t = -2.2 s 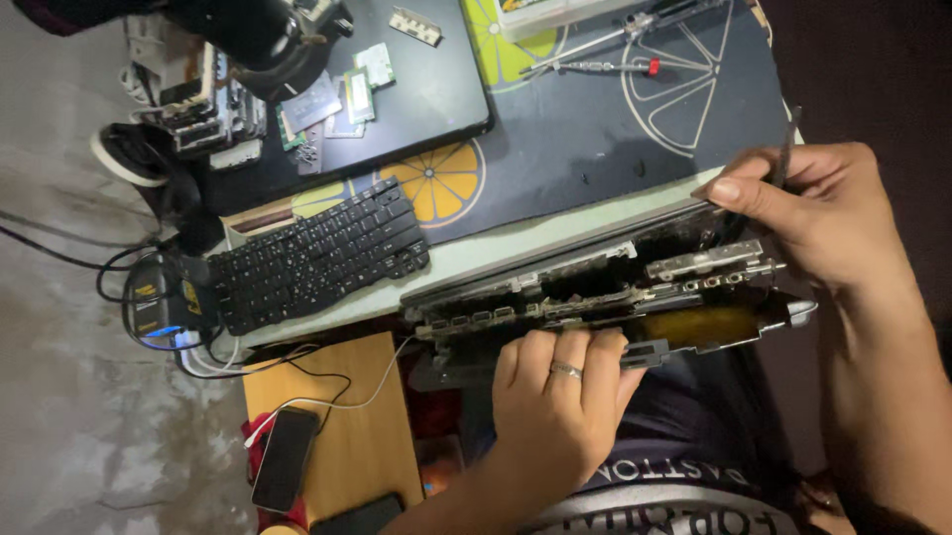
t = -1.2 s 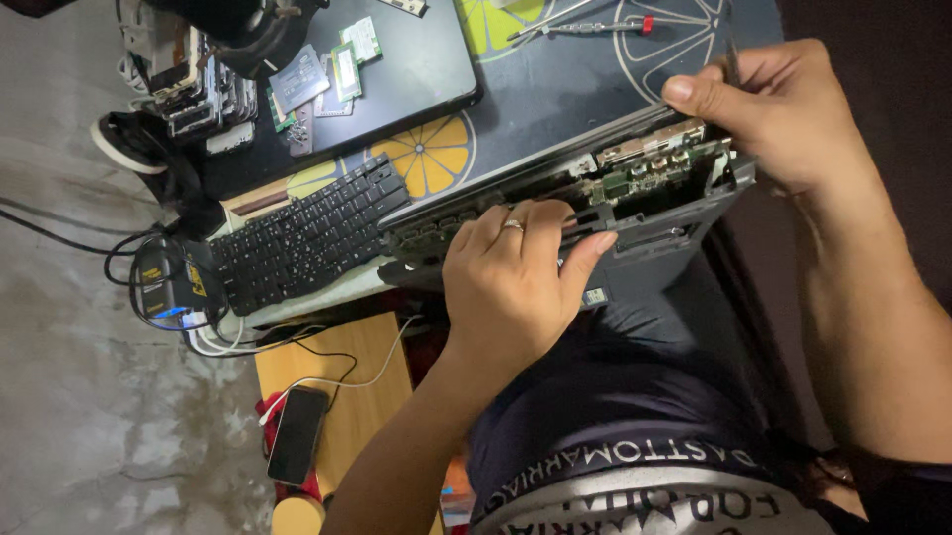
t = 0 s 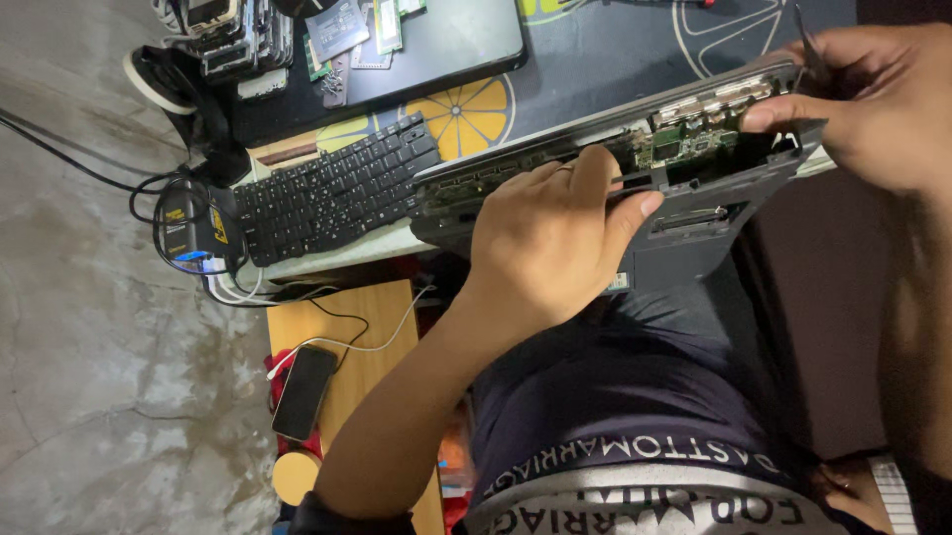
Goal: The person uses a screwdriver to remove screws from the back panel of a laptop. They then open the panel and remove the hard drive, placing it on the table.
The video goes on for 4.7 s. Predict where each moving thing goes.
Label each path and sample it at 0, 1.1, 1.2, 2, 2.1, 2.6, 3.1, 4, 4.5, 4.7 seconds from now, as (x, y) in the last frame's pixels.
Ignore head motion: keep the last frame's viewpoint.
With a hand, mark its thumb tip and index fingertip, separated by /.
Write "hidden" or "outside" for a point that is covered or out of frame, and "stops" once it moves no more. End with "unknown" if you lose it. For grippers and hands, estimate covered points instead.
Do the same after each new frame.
silver hard drive: (714, 103) (718, 102) (720, 100) (725, 132) (728, 142) (728, 131) (722, 151) (714, 100) (713, 117) (712, 116)
thin metal pry tool: (809, 48) (821, 59) (825, 58) (843, 105) (849, 110) (858, 124) (858, 139) (810, 22) stops
left hand: (658, 204)/(608, 189) (632, 265)/(616, 245) (634, 264)/(621, 244) (611, 205)/(605, 226) (612, 202)/(607, 229) (621, 216)/(617, 221) (632, 236)/(634, 171) (646, 236)/(640, 147) (646, 265)/(637, 232) (652, 262)/(625, 243)
right hand: (744, 104)/(749, 74) (746, 112)/(758, 66) (747, 113)/(759, 67) (774, 162)/(784, 101) (785, 170)/(791, 109) (844, 158)/(844, 139) (836, 160)/(824, 136) (775, 57)/(770, 49) (764, 54)/(767, 47) (764, 53)/(766, 53)

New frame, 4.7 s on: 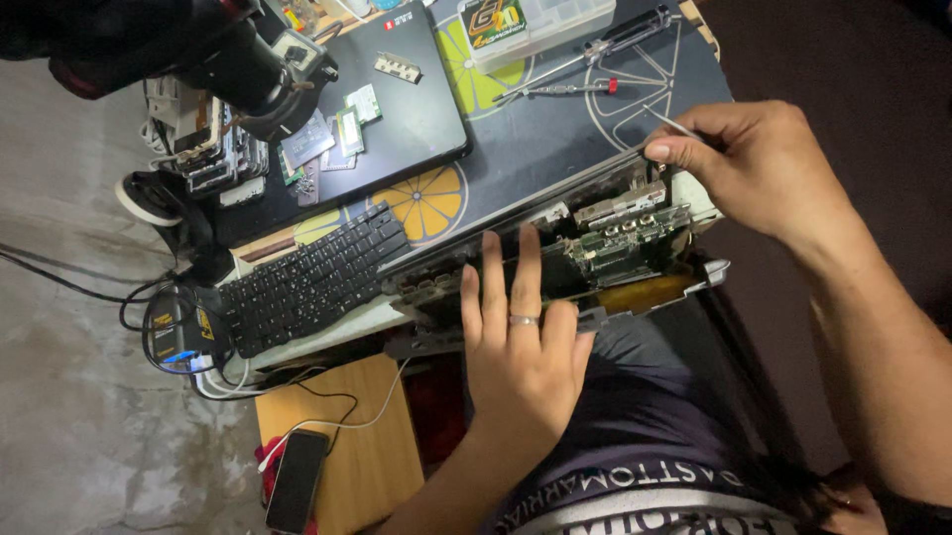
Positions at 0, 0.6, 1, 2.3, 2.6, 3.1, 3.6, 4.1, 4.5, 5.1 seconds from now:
gray laptop: (556, 265) (554, 262) (548, 265) (556, 278) (559, 285) (555, 285) (547, 270) (554, 268) (556, 276) (561, 269)
silver hard drive: (619, 204) (633, 227) (627, 227) (636, 247) (630, 240) (627, 253) (609, 235) (611, 193) (654, 82) (573, 69)
thin metal pry tool: (681, 128) (689, 131) (681, 141) (703, 167) (721, 182) (646, 246) (616, 232) (598, 148) outside (654, 0)
left hand: (592, 330)/(562, 319) (596, 319)/(572, 291) (600, 316)/(569, 287) (614, 319)/(556, 297) (601, 316)/(552, 298) (596, 317)/(545, 297) (590, 309)/(534, 289) (591, 294)/(534, 275) (591, 290)/(531, 271) (594, 285)/(541, 272)
right hand: (651, 149)/(656, 147) (662, 153)/(661, 151) (658, 164)/(661, 156) (675, 184)/(675, 170) (686, 202)/(690, 178) (669, 258)/(630, 230) (630, 242)/(629, 221) (618, 183)/(615, 144) (711, 5)/(694, 42) (634, 38)/(618, 55)

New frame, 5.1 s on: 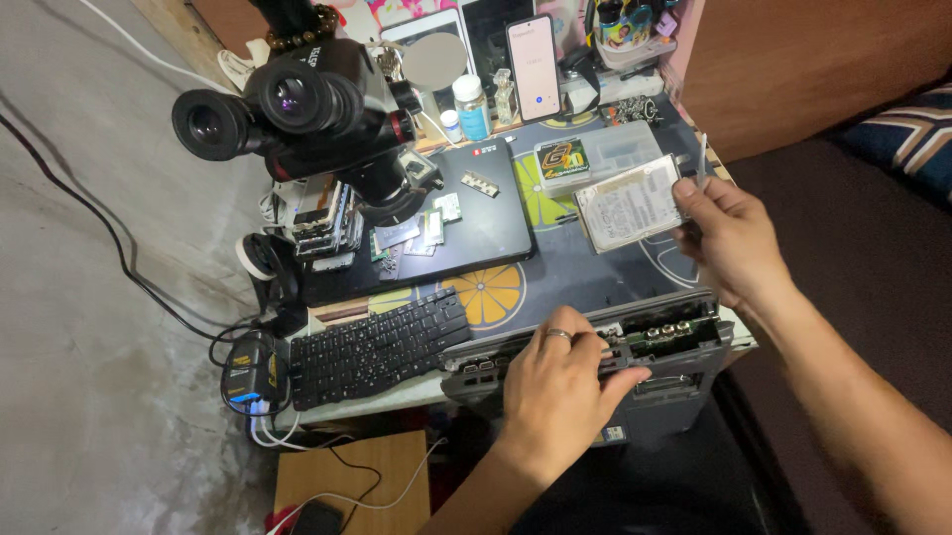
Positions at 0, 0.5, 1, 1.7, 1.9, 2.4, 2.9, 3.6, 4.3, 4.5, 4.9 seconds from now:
silver hard drive: (632, 204) (623, 208) (620, 194) (602, 218) (602, 222) stops
thin metal pry tool: (701, 166) (695, 185) (686, 185) (668, 216) (662, 219) (660, 223) stops
left hand: (646, 379)/(598, 361) (640, 389)/(605, 361) (585, 269)/(552, 235) (568, 235)/(566, 224) stops
right hand: (683, 189)/(669, 199) (676, 198)/(664, 211) (660, 210)/(649, 209) (639, 248)/(642, 246) (636, 255)/(650, 254) (636, 263)/(649, 259) stops

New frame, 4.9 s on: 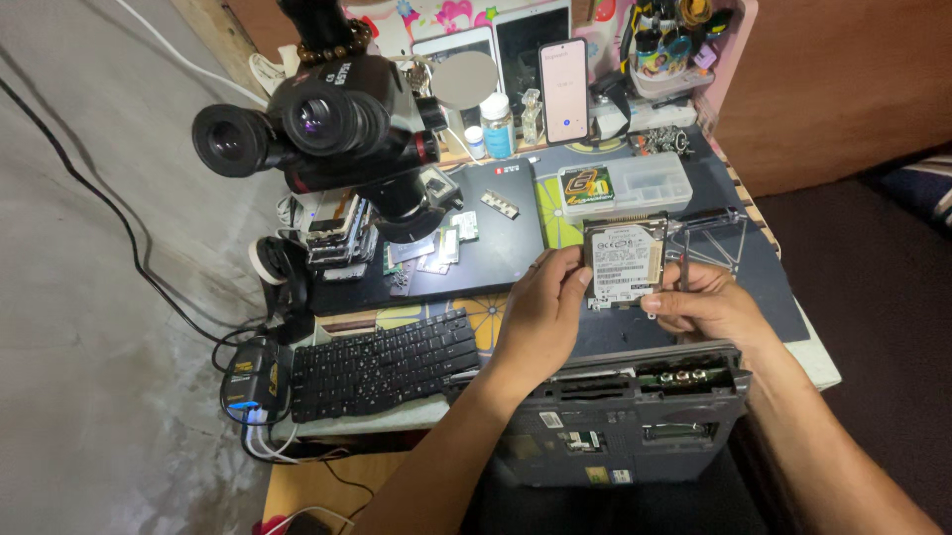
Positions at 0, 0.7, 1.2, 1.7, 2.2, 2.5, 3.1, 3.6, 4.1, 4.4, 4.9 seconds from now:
thin metal pry tool: (684, 265) (684, 264) (682, 265) (678, 266) (681, 269) (678, 270) (674, 271) (672, 271) stops

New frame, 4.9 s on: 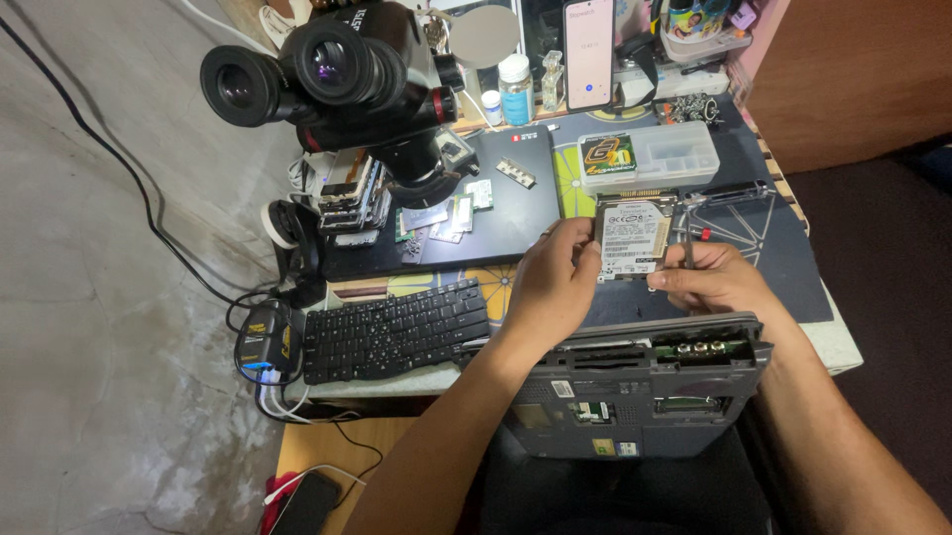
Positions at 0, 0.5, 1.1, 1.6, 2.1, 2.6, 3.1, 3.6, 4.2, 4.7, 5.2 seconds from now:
gray laptop: (625, 388) (625, 388) (625, 388) (622, 384) (621, 383) (613, 385) (614, 383) (614, 378) (611, 364) stops
silver hard drive: (634, 236) (630, 237) (619, 237) (613, 233) (600, 224) (563, 247) (520, 243) (529, 213) stops
thin metal pry tool: (687, 242) (685, 243) (707, 255) (765, 316) (780, 317) (782, 320) (787, 321) (789, 317) (808, 326) (798, 362) (786, 351)
left hand: (595, 245)/(591, 231) (593, 244)/(591, 231) (599, 246)/(594, 240) (591, 237)/(592, 237) (583, 241)/(572, 227) (543, 264)/(540, 268) (504, 249)/(502, 246) (519, 221)/(494, 214) (606, 380)/(603, 337) (617, 364)/(606, 334) (628, 380)/(607, 341)
right hand: (655, 280)/(665, 276) (652, 280)/(661, 279) (677, 272)/(664, 264) (722, 345)/(717, 303) (727, 337)/(723, 300) (728, 336)/(725, 301) (735, 329)/(732, 303) (733, 329)/(733, 303) (760, 346)/(768, 298) (748, 369)/(755, 342) (739, 366)/(753, 350)

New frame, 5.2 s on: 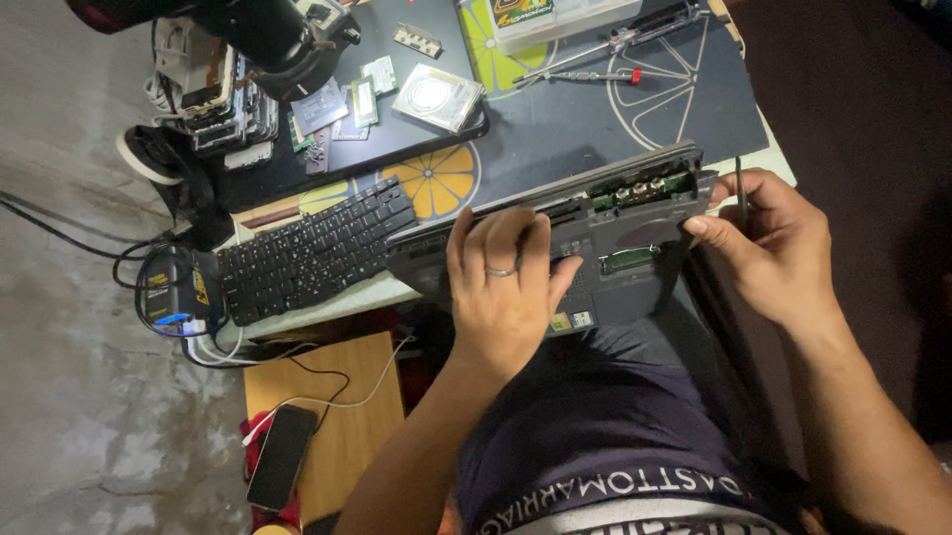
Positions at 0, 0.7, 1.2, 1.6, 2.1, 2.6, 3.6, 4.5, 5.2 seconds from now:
gray laptop: (553, 250) (555, 243) (566, 244) (568, 240) (563, 239) (568, 231) (560, 234) (560, 231) (560, 239)
thin metal pry tool: (741, 193) (747, 222) (671, 291) (685, 319) (687, 302) (670, 261) (704, 221) (698, 145) (703, 185)
left hand: (574, 259)/(543, 219) (579, 252)/(572, 201) (608, 249)/(596, 194) (645, 204)/(651, 145) (629, 184)/(635, 134) (629, 186)/(635, 128) (633, 173)/(619, 177) (637, 196)/(625, 196) (640, 199)/(613, 189)
right hand: (693, 220)/(706, 200) (720, 229)/(708, 224) (674, 303)/(663, 283) (680, 293)/(654, 292) (681, 274)/(656, 278) (677, 269)/(680, 270) (692, 238)/(687, 224) (675, 166)/(668, 151) (689, 205)/(676, 188)

